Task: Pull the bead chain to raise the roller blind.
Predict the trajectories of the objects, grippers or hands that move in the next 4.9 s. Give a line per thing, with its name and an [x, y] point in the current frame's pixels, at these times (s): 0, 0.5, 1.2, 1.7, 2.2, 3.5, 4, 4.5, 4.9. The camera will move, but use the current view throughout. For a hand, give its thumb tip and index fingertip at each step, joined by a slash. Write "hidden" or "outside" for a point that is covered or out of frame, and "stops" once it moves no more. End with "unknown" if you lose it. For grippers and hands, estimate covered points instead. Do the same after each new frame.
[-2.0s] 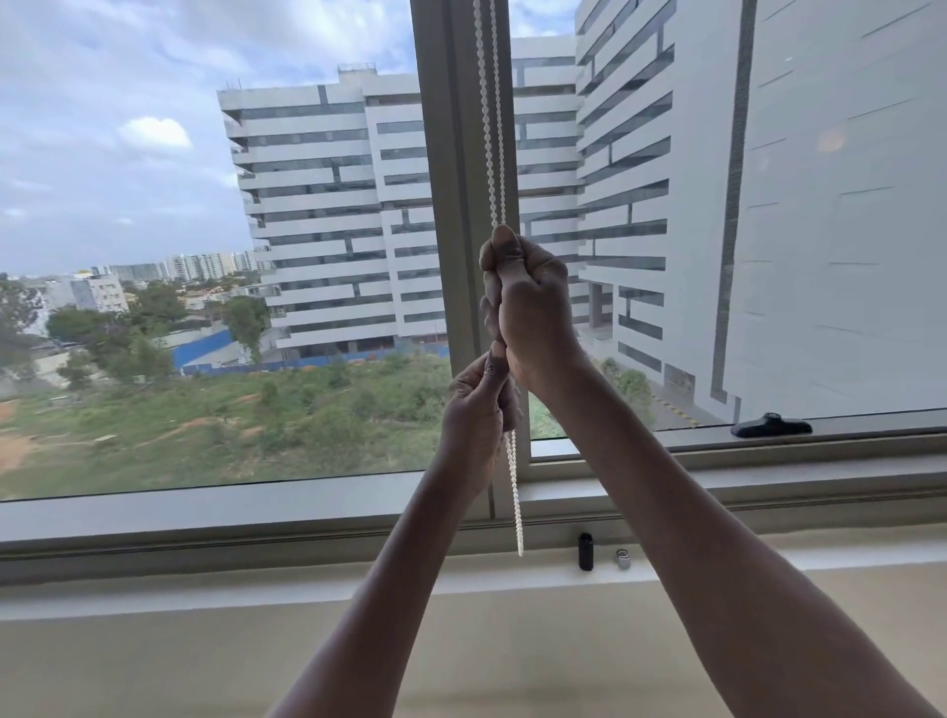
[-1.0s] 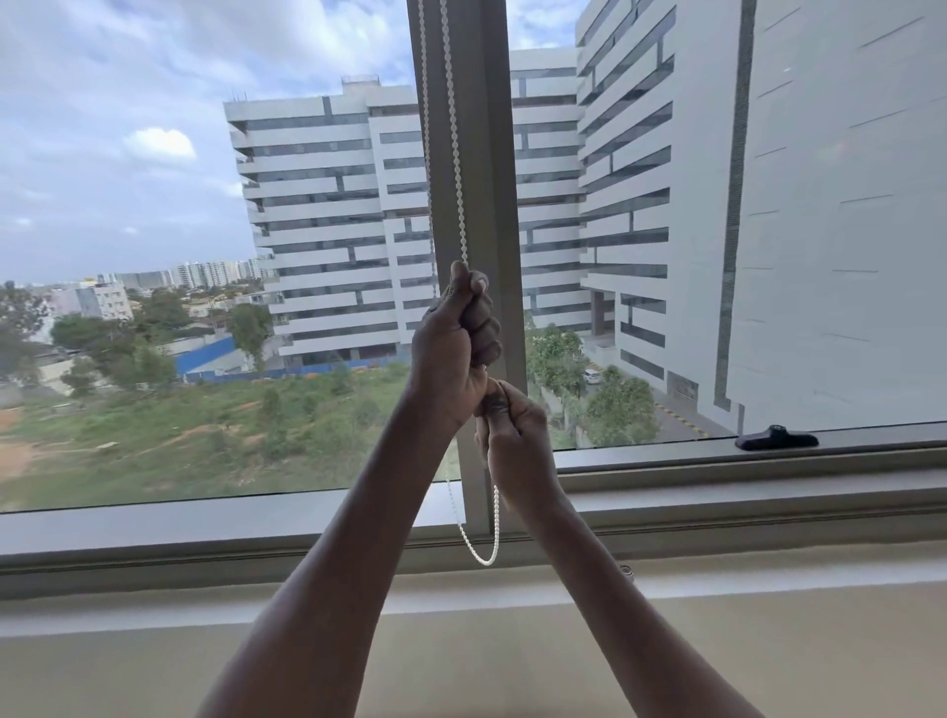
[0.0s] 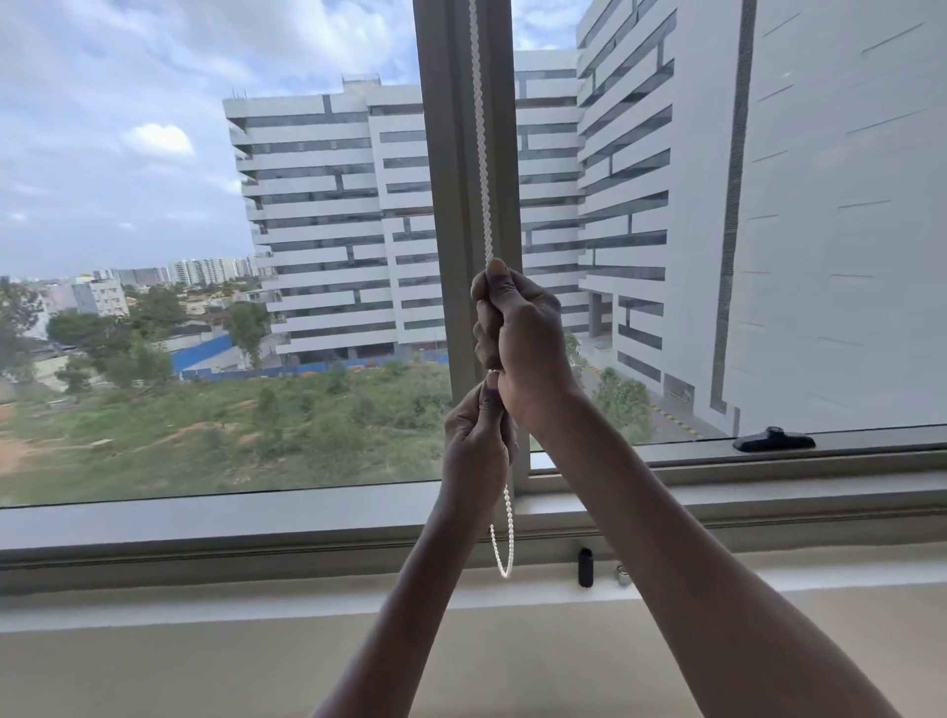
white bead chain loop: [491, 281] [496, 269] [489, 272] [470, 293] [491, 292] [478, 281] [483, 301] [494, 286] [509, 283]
left hand: [493, 379]/[509, 424] [462, 302]/[508, 328] [481, 217]/[508, 246] [462, 238]/[489, 263] [496, 353]/[516, 394] [473, 239]/[504, 256] [485, 329]/[503, 360] [501, 393]/[513, 438] [475, 363]/[547, 387]
right hand: [491, 269]/[476, 298] [491, 273]/[477, 309] [502, 371]/[495, 399] [522, 292]/[473, 309] [493, 258]/[456, 281] [492, 359]/[494, 395] [502, 250]/[467, 260] [494, 279]/[478, 307] [509, 278]/[495, 315]

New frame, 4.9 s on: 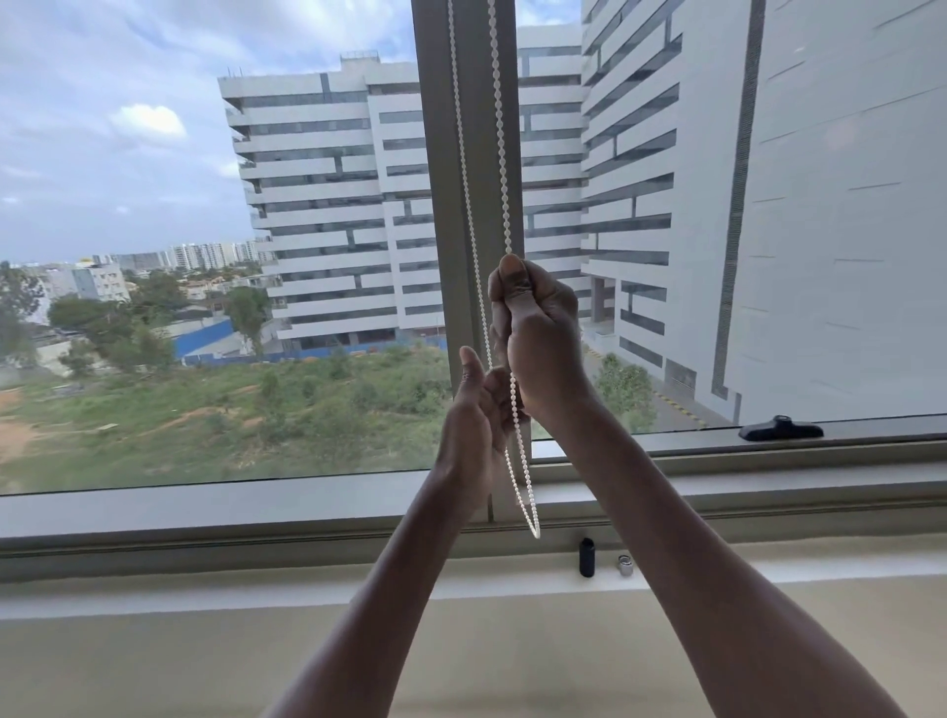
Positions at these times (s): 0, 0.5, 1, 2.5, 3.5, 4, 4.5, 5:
white bead chain loop: [509, 266] [495, 282] [469, 270] [500, 259] [486, 256] [504, 265] [498, 274] [494, 301]
left hand: [473, 351]/[549, 376] [446, 147]/[533, 174] [458, 197]/[475, 218] [446, 255]/[523, 263] [482, 159]/[516, 153] [504, 284]/[532, 290] [482, 376]/[524, 403] [453, 439]/[491, 457]
right hand: [510, 260]/[494, 301] [491, 329]/[482, 370] [479, 338]/[472, 369] [502, 250]/[482, 284] [498, 262]/[497, 300] [494, 352]/[481, 383] [495, 431]/[478, 457] [544, 463]/[520, 473]

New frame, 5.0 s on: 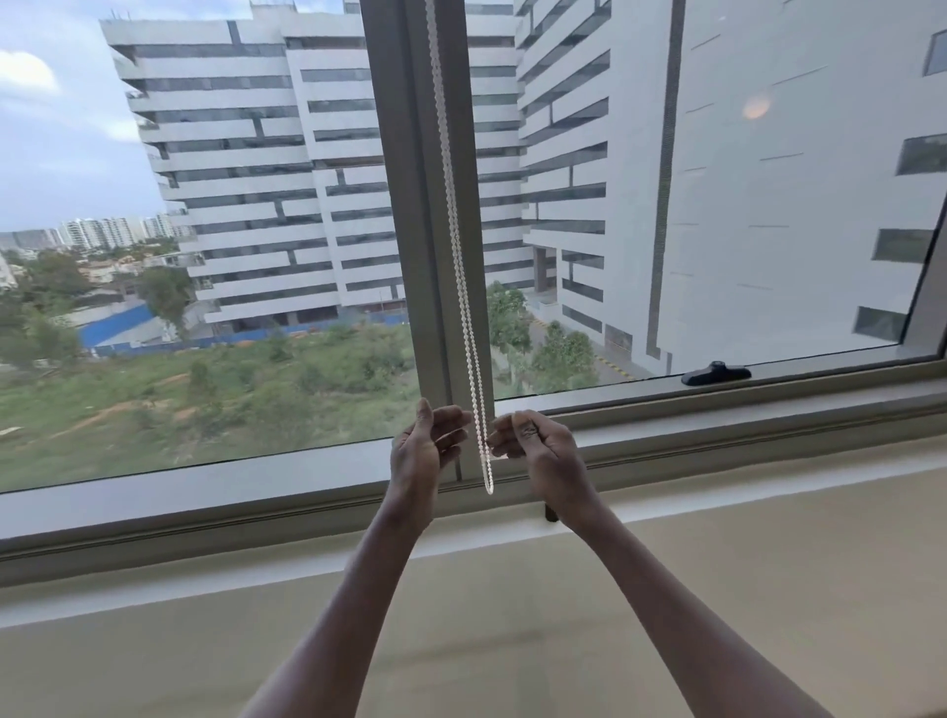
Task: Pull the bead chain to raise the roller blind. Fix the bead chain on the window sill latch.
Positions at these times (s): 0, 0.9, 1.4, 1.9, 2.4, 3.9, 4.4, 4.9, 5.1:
white bead chain loop: [459, 259] [453, 331] [459, 337] [474, 317] [473, 313] [463, 324] [474, 321] [474, 321] [483, 322]
small clear chain clip: [590, 505] [590, 505] [592, 495] [567, 445] [535, 461] [487, 494] [498, 496] [499, 499] [506, 494]
left hand: [425, 402]/[464, 416] [452, 472]/[462, 459] [468, 498]/[469, 473] [489, 511]/[486, 481] [491, 500]/[487, 490] [494, 517]/[479, 497] [499, 515]/[490, 500] [499, 515]/[495, 501] [505, 514]/[498, 500]
right hand: [517, 418]/[494, 429] [599, 507]/[585, 487] [595, 498]/[586, 497] [562, 452]/[552, 439] [531, 467]/[517, 448] [491, 495]/[481, 485] [504, 497]/[491, 491] [509, 498]/[490, 501] [514, 495]/[506, 500]

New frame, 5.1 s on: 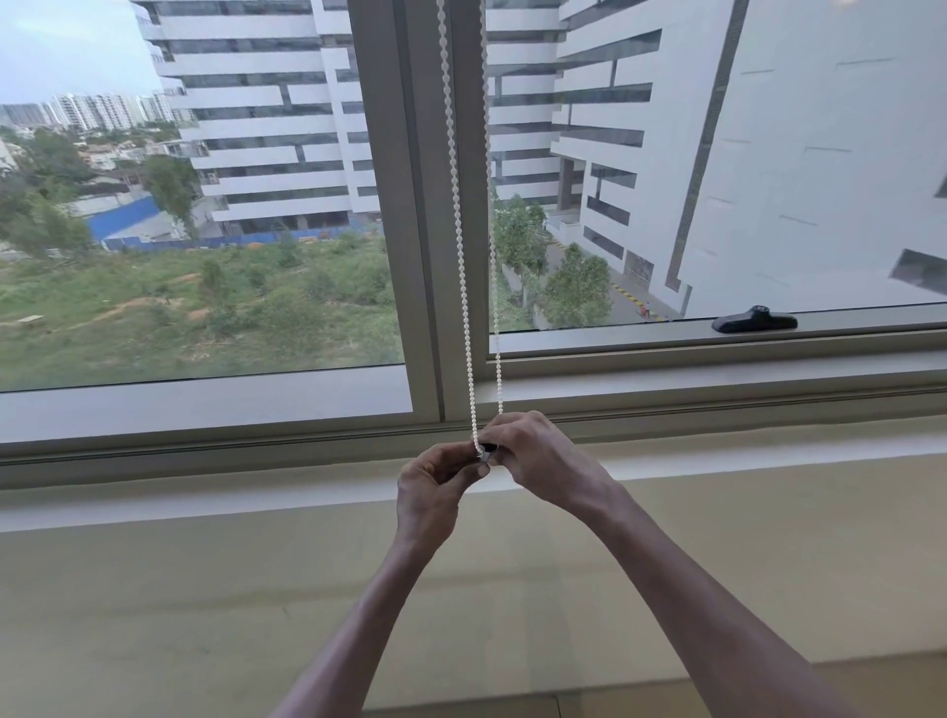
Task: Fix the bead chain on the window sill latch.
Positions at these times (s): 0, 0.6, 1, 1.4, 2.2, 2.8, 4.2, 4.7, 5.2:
white bead chain loop: [473, 237] [564, 229] [569, 238] [549, 240] [460, 245] [440, 244] [435, 238] [444, 235] [435, 210]
black cylindrical chain weight: [542, 457] [542, 457] [543, 451] [526, 451] [449, 478] [439, 482] [446, 473] [462, 467] [454, 446]
small clear chain clip: [485, 452] [560, 405] [572, 397] [556, 405] [474, 453] [453, 462] [457, 456] [460, 448] [452, 424]
left hand: [485, 469]/[478, 454] [544, 464]/[525, 442] [566, 459]/[553, 444] [548, 455]/[535, 446] [450, 490]/[459, 474] [435, 488]/[448, 471] [448, 487]/[452, 464] [465, 476]/[457, 462] [449, 457]/[456, 432]
right hand: [497, 450]/[487, 454] [578, 404]/[570, 411] [595, 392]/[575, 399] [569, 399]/[560, 407] [490, 451]/[467, 440] [470, 456]/[446, 442] [467, 459]/[458, 445] [462, 473]/[454, 454] [456, 448]/[446, 437]

